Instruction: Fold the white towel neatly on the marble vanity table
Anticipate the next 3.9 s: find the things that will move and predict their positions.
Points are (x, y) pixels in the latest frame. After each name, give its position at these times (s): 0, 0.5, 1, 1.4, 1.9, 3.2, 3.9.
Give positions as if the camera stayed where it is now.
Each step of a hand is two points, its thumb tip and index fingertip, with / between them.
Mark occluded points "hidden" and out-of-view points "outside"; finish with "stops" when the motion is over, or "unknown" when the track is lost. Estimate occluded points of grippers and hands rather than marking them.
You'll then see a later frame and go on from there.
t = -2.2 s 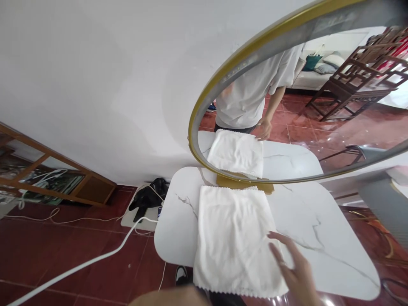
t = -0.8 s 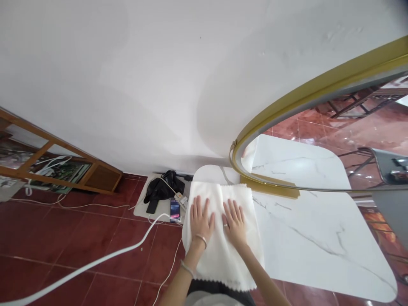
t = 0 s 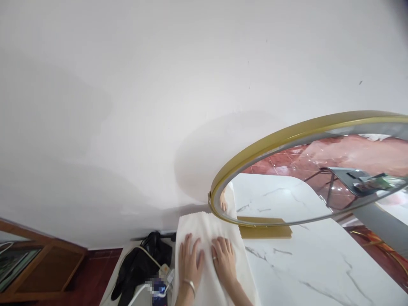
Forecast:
white towel: (212, 262) (212, 264) (214, 304) outside outside (332, 259) outside
left hand: (198, 252)/(198, 239) (201, 250)/(198, 233) outside/(203, 288) outside/(225, 282) outside/(220, 283) (333, 267)/(314, 240) outside/(354, 295)
right hand: (216, 249)/(211, 240) (211, 253)/(209, 236) outside/(213, 286) outside/(236, 282) outside/(229, 283) (309, 232)/(307, 222) (330, 273)/(326, 252)

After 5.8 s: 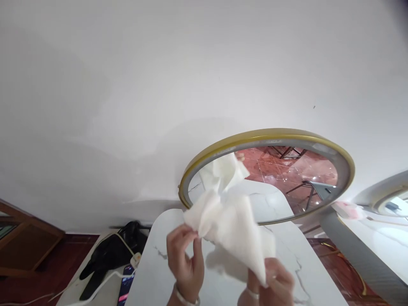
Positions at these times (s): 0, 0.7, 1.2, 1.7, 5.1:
white towel: (231, 231) (262, 158) (222, 170) (307, 162) outside
left hand: (194, 236)/(197, 234) (265, 153)/(274, 138) (195, 171)/(189, 155) (346, 167)/(351, 146) outside
right hand: (254, 262)/(261, 269) (268, 173)/(290, 162) (211, 176)/(208, 163) (320, 170)/(320, 154) unknown

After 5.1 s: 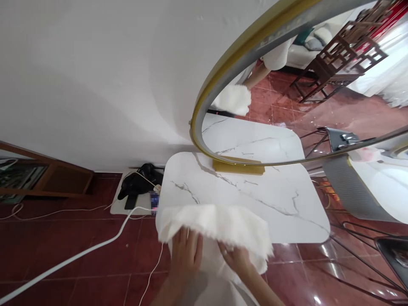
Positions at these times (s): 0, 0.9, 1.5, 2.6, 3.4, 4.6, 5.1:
white towel: (215, 238) (193, 181) (197, 218) (190, 213) (204, 205) (273, 209) (285, 195)
left hand: (198, 239)/(199, 228) (190, 163)/(190, 153) (193, 200)/(189, 185) (184, 217)/(177, 201) (194, 206)/(193, 192) (263, 216)/(263, 201) (277, 197)/(277, 184)

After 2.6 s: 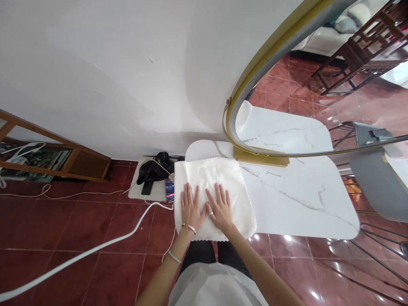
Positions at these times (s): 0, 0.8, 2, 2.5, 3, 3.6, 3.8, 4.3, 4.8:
white towel: (212, 198) (226, 192) (299, 201) (311, 187) (319, 177) (308, 206) (276, 205) (246, 205) outside
left hand: (206, 202)/(199, 186) (216, 193)/(215, 178) (287, 207)/(288, 192) (303, 189)/(303, 176) (315, 187)/(309, 166) (306, 232)/(300, 206) (273, 220)/(268, 198) (223, 184)/(217, 181) (322, 117)/(303, 94)
right hand: (208, 204)/(207, 189) (220, 195)/(221, 183) (301, 194)/(304, 190) (303, 168)/(311, 164) (308, 157)/(312, 154) (300, 195)/(312, 189) (268, 186)/(275, 178) (261, 189)/(257, 191) outside

